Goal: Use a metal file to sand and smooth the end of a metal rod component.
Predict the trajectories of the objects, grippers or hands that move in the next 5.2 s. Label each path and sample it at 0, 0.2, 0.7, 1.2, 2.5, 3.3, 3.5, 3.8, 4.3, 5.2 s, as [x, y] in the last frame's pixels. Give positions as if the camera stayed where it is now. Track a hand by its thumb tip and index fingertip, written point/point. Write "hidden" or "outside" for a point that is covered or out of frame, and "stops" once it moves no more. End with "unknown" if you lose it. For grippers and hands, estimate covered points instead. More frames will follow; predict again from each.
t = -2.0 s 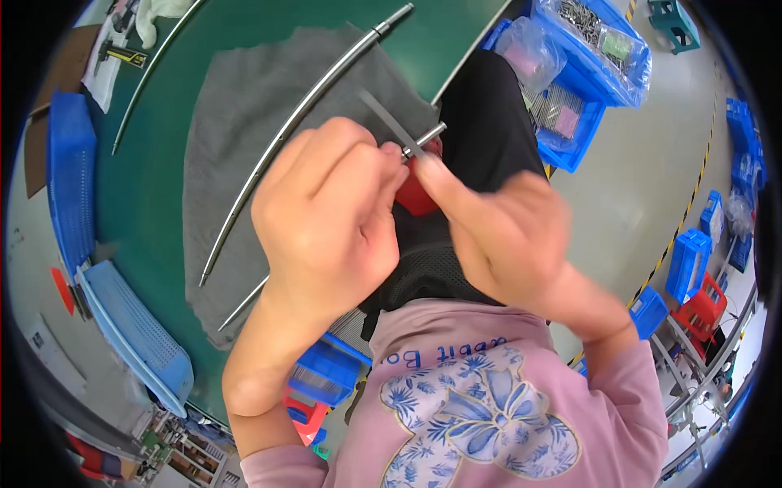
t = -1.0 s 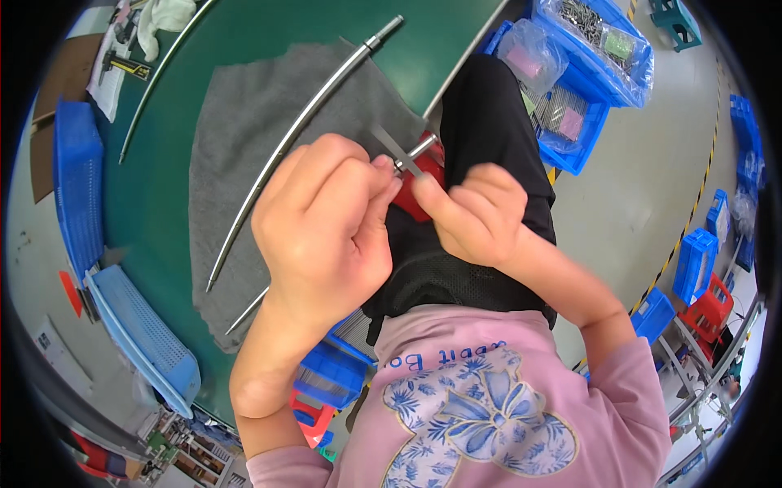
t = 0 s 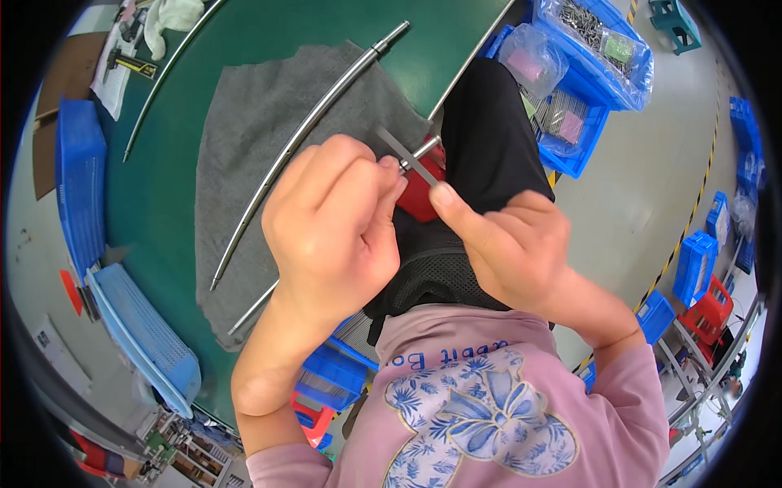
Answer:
flat metal file: [411, 160] [405, 156] [386, 138] [465, 224] [456, 200] [423, 207] [419, 204] [440, 143] [564, 60] [565, 123]
tapered steel rod with collar: [331, 227] [329, 226] [328, 225] [326, 231] [324, 239] [314, 230] [314, 229] [326, 229] [299, 253] [156, 91]
left hand: [386, 174]/[377, 182] [384, 175]/[378, 183] [387, 177]/[381, 182] [379, 191]/[374, 186] [389, 195]/[375, 189] [366, 188]/[375, 164] [371, 188]/[374, 163] [389, 182]/[395, 163] [467, 143]/[451, 143] [329, 74]/[323, 67]
right hand: [465, 230]/[421, 180] [464, 230]/[424, 179] [469, 240]/[428, 182] [500, 269]/[488, 246] [486, 254]/[475, 220] [470, 264]/[450, 234] [468, 266]/[445, 231] [490, 232]/[467, 185] [582, 118]/[583, 70] [561, 175]/[569, 139]

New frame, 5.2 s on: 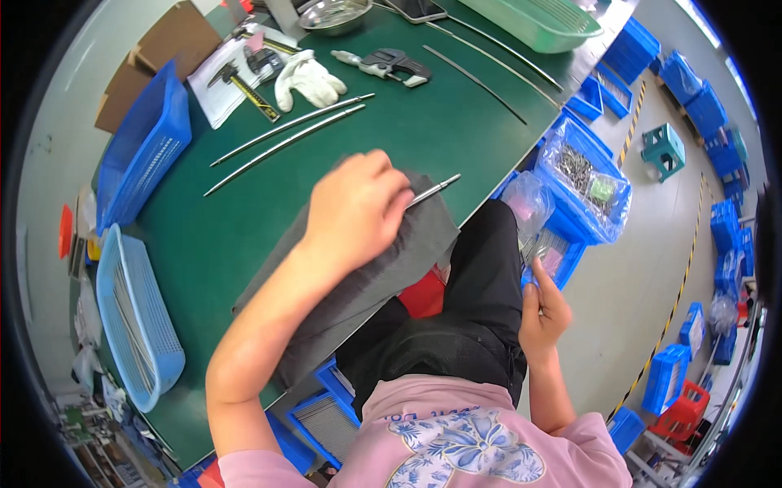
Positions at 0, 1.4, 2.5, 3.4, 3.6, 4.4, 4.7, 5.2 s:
flat metal file: [534, 249] [445, 243] [446, 263] [450, 256] [446, 259] [477, 233] [447, 246] [470, 233]
tapered steel rod with collar: [360, 226] [348, 290] [360, 290] [361, 292] [362, 292] [362, 291] [363, 293] [365, 297]
left hand: [397, 189]/[395, 183] [380, 277]/[387, 267] [418, 269]/[423, 260] [416, 270]/[422, 260] [417, 270]/[423, 261] [423, 269]/[427, 263] unknown
right hand: [527, 286]/[535, 260] [471, 290]/[459, 261] [473, 313]/[459, 284] [479, 314]/[459, 281] [481, 317]/[459, 279] [493, 298]/[480, 256] [473, 306]/[455, 268] [482, 301]/[464, 260]

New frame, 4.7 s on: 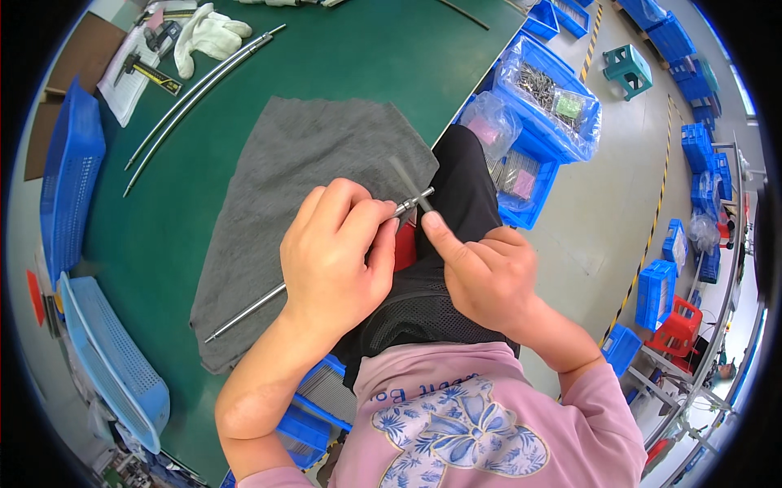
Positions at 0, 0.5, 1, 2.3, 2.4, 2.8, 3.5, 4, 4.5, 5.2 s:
flat metal file: [412, 188] [438, 167] [393, 173] [439, 111] [438, 109] [439, 135] [412, 207] [409, 205] [408, 205] [393, 187]
right hand: [456, 253]/[427, 214] [466, 247]/[437, 202] [433, 239]/[427, 220] [483, 157]/[474, 142] [479, 157]/[473, 144] [469, 184]/[458, 154] [444, 271]/[419, 228] [440, 266]/[416, 222] [437, 260]/[412, 220] [450, 271]/[413, 220]

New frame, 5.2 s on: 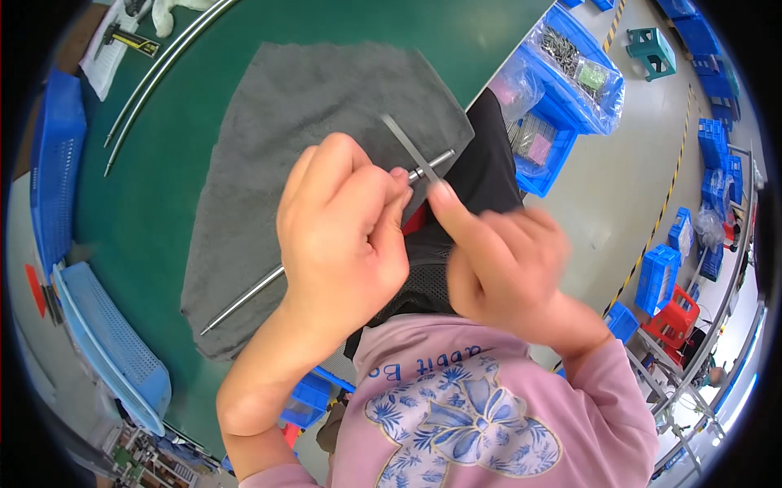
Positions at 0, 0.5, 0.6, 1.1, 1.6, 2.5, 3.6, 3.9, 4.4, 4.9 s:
flat metal file: [413, 152] [425, 160] [443, 189] [431, 167] [421, 147] [445, 190] [437, 194] [437, 201] stops
right hand: [471, 250]/[437, 194] [485, 250]/[445, 194] [479, 264]/[450, 211] [455, 232]/[433, 192] [451, 228]/[433, 192] [480, 262]/[454, 219] [452, 236]/[431, 200] [448, 232]/[433, 207] [451, 238]/[436, 212] [465, 257]/[444, 225]

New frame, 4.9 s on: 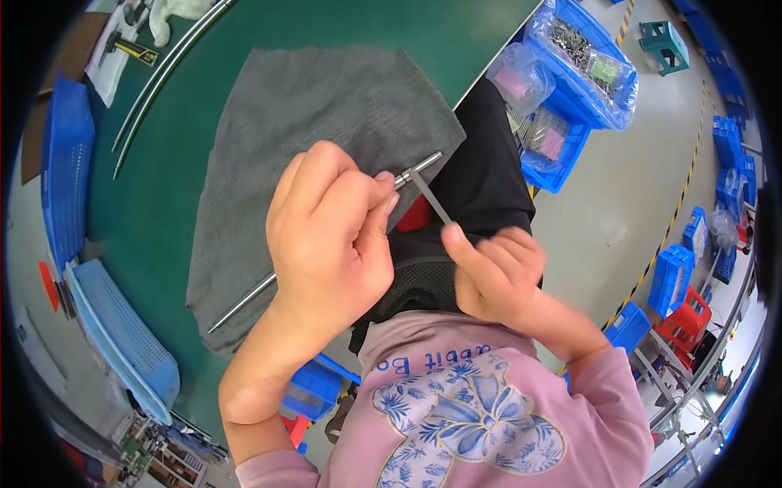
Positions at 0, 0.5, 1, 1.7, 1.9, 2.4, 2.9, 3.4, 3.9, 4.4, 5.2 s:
flat metal file: [433, 200] [445, 216] [451, 195] [465, 87] [455, 152] [421, 176] [432, 186] [445, 190] [420, 162] [397, 143] [389, 135]
left hand: [383, 195]/[374, 204] [379, 199]/[376, 195] [380, 199]/[378, 198] [385, 208]/[384, 204] [384, 209]/[387, 195] [385, 202]/[387, 188] [388, 196]/[390, 190] [390, 204]/[393, 197] [386, 199]/[389, 195] [382, 198]/[380, 199] [381, 193]/[378, 197]
right hand: [467, 256]/[442, 224] [481, 264]/[466, 238] [479, 250]/[461, 221] [472, 166]/[481, 121] [477, 222]/[469, 180] [464, 244]/[443, 207] [467, 249]/[444, 211] [469, 246]/[446, 214] [469, 239]/[441, 202] [455, 230]/[420, 185] [449, 218]/[412, 170]

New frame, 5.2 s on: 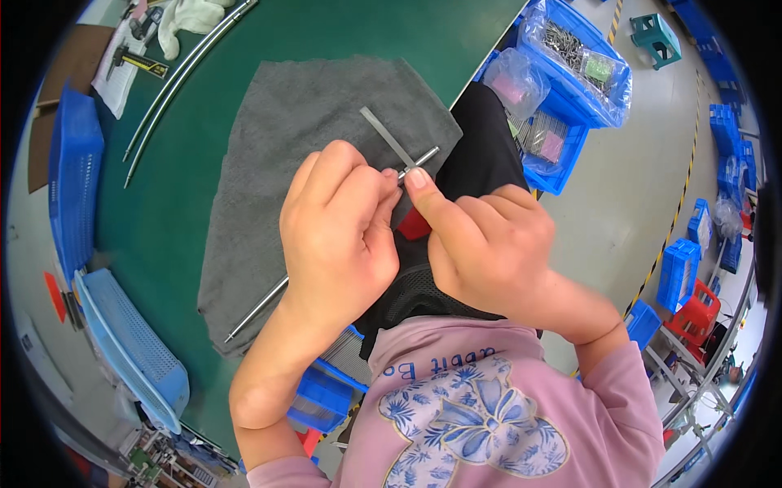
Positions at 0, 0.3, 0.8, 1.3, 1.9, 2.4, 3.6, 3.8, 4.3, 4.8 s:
flat metal file: [390, 140] [395, 150] [390, 150] [458, 223] [446, 219] [453, 222] [392, 151] [407, 163] [432, 188] [431, 195]
right hand: [451, 218]/[413, 171] [464, 230]/[420, 182] [445, 227]/[414, 185] [487, 259]/[473, 240] [475, 259]/[462, 235] [483, 256]/[469, 236] [454, 227]/[416, 184] [462, 245]/[429, 192] [474, 240]/[443, 205] [456, 229]/[436, 206]

